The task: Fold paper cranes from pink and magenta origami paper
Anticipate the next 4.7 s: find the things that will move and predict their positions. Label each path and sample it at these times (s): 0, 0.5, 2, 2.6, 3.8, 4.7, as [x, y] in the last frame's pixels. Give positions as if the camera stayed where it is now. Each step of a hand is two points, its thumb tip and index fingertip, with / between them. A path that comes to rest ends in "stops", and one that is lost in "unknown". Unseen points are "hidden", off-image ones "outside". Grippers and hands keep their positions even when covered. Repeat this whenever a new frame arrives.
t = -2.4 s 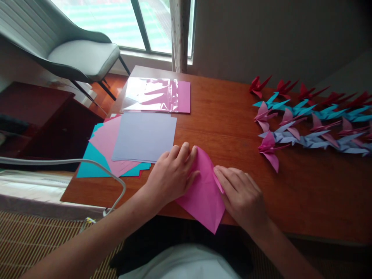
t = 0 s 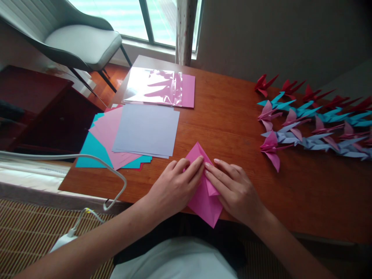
right hand: [218, 183]/[203, 173] [219, 159]/[212, 154] [210, 158]/[211, 157] [211, 162]/[211, 158] [198, 142]/[205, 144] [211, 163]/[218, 161]

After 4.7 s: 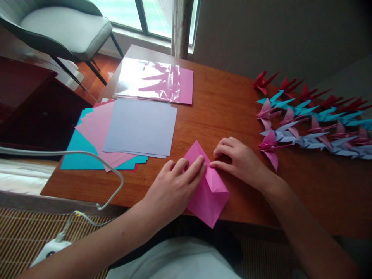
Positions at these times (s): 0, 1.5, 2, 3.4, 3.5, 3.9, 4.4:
left hand: [194, 182]/[205, 166] [195, 182]/[206, 165] [195, 182]/[206, 166] [177, 173]/[178, 154] [177, 173]/[178, 154] [186, 173]/[181, 161] [189, 180]/[189, 172]
right hand: [210, 163]/[217, 161] [211, 162]/[219, 160] [195, 133]/[203, 135] [205, 176]/[203, 162] stops

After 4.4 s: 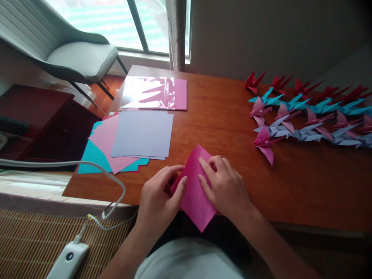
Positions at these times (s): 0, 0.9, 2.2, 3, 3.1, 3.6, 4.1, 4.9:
left hand: [185, 177]/[186, 171] [188, 181]/[191, 163] [214, 207]/[202, 168] [215, 207]/[202, 169] [215, 207]/[202, 169] [218, 209]/[203, 168] [217, 207]/[203, 168] [216, 206]/[202, 168]
right hand: [201, 176]/[199, 160] [202, 175]/[199, 160] [202, 166]/[198, 147] [203, 166]/[197, 149] [204, 166]/[198, 149] [204, 165]/[197, 149] [203, 165]/[197, 147] [203, 162]/[198, 145]

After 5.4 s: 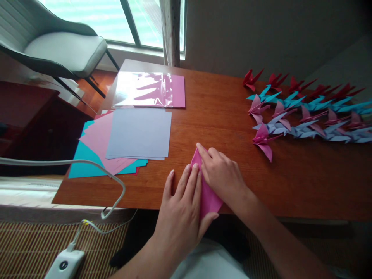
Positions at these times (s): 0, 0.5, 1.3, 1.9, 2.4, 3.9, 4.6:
left hand: [218, 211]/[204, 172] [216, 211]/[204, 173] [214, 216]/[202, 180] [214, 214]/[203, 178] [215, 215]/[204, 178] [199, 200]/[203, 174] [181, 161]/[190, 157]
right hand: [203, 162]/[198, 144] [204, 170]/[194, 155] [201, 178]/[189, 168] [208, 161]/[196, 150] [206, 163]/[196, 149] [215, 146]/[208, 135] [222, 163]/[218, 149]

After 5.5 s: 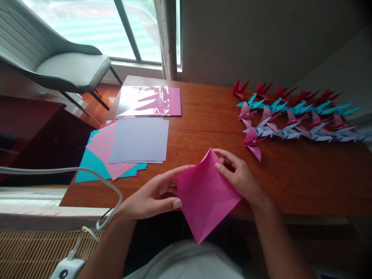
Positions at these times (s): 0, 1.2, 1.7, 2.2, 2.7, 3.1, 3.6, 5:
magenta origami sheet: [205, 192] [199, 163] [199, 164] [199, 163] [196, 161] [200, 161] [203, 163] [201, 167]
left hand: [186, 201]/[196, 168] [182, 158]/[182, 149] [185, 162]/[186, 158] [182, 163]/[185, 157] [178, 160]/[183, 159] [170, 155]/[168, 175] [170, 155]/[168, 174] [173, 161]/[167, 147]
right hand: [216, 165]/[211, 152] [216, 183]/[216, 153] [212, 181]/[224, 143] [210, 179]/[214, 156] [234, 158]/[223, 165] [237, 153]/[233, 165] [237, 153]/[235, 166] [228, 159]/[230, 148]

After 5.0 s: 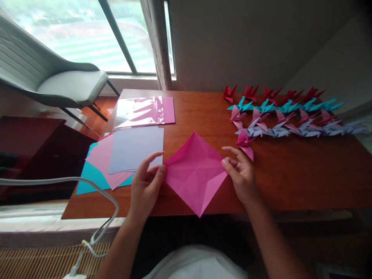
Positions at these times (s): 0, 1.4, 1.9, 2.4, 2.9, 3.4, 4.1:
left hand: [168, 167]/[162, 154] [170, 171]/[170, 165] [171, 173]/[170, 168] [171, 173]/[172, 170] [179, 175]/[184, 175] [164, 178]/[170, 179] [157, 176]/[161, 175]
right hand: [221, 161]/[222, 151] [220, 166]/[218, 163] [217, 167]/[217, 163] [219, 167]/[219, 165] [192, 177]/[187, 174] [214, 171]/[205, 172] [231, 166]/[227, 162]

